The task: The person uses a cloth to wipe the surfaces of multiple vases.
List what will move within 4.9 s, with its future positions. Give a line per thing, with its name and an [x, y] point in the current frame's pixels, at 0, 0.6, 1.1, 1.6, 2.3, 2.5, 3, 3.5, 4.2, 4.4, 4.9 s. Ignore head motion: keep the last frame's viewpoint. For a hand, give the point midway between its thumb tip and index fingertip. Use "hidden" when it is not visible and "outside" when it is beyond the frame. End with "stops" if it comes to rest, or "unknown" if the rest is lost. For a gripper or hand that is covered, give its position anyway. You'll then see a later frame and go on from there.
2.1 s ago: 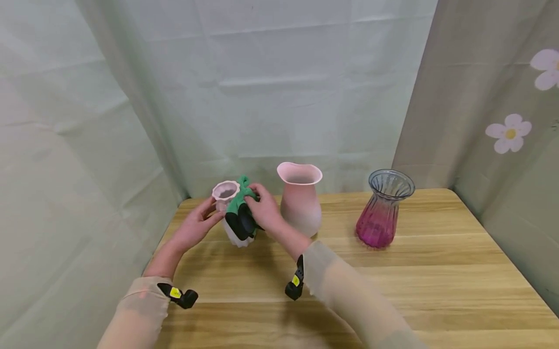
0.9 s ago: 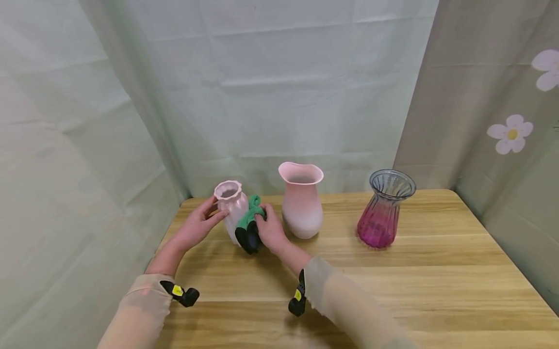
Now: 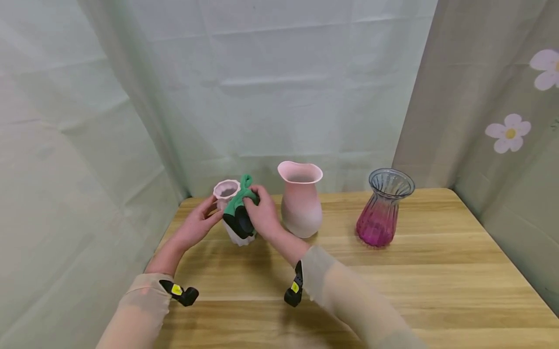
green and black cloth: [240, 209] [249, 228] [248, 229] [242, 213] [248, 204] [251, 207] [254, 209] [255, 210] [245, 206] [242, 207] [242, 209]
right hand: [235, 193] [245, 214] [246, 217] [240, 199] [247, 192] [250, 194] [253, 197] [253, 197] [244, 192] [236, 190] [236, 194]

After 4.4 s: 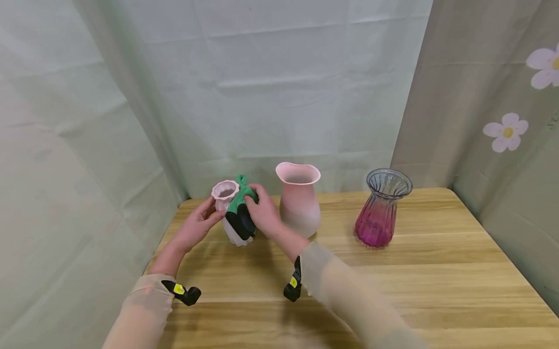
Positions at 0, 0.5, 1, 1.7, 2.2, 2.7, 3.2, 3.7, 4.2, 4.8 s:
green and black cloth: [241, 208] [241, 210] [249, 227] [244, 216] [240, 207] [244, 220] [248, 228] [242, 216] [241, 208] [251, 208]
right hand: [235, 191] [235, 196] [245, 218] [240, 201] [234, 192] [241, 207] [244, 218] [240, 202] [238, 194] [248, 195]

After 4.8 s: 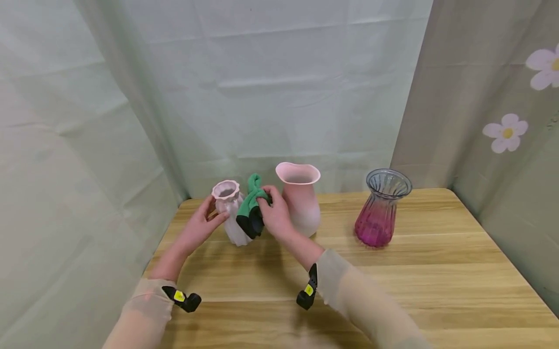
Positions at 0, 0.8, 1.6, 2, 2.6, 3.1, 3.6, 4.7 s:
green and black cloth: [251, 207] [250, 208] [240, 206] [240, 209] [250, 225] [246, 218] [241, 208] [249, 228]
right hand: [248, 194] [247, 195] [234, 191] [233, 193] [244, 215] [241, 205] [235, 193] [244, 216]

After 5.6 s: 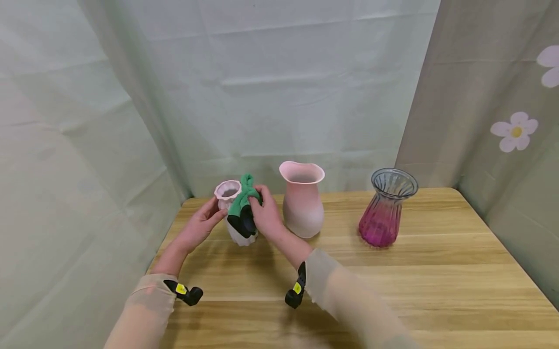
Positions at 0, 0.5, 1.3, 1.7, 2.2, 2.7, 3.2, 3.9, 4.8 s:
green and black cloth: [244, 207] [252, 205] [255, 208] [255, 208] [245, 204] [245, 206] [253, 223] [250, 218] [245, 207]
right hand: [239, 193] [250, 193] [253, 195] [252, 196] [241, 189] [237, 191] [247, 212] [246, 205] [238, 193]

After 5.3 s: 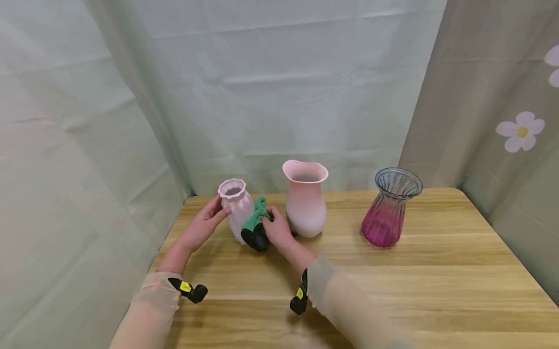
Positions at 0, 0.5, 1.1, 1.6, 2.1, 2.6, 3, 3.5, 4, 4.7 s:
green and black cloth: [255, 225] [254, 225] [248, 208] [246, 203] [246, 200] [253, 197] [269, 199] [308, 225] [336, 267] [343, 282]
right hand: [251, 213] [250, 211] [244, 195] [240, 191] [243, 188] [251, 187] [273, 191] [309, 216] [328, 256] [315, 286]

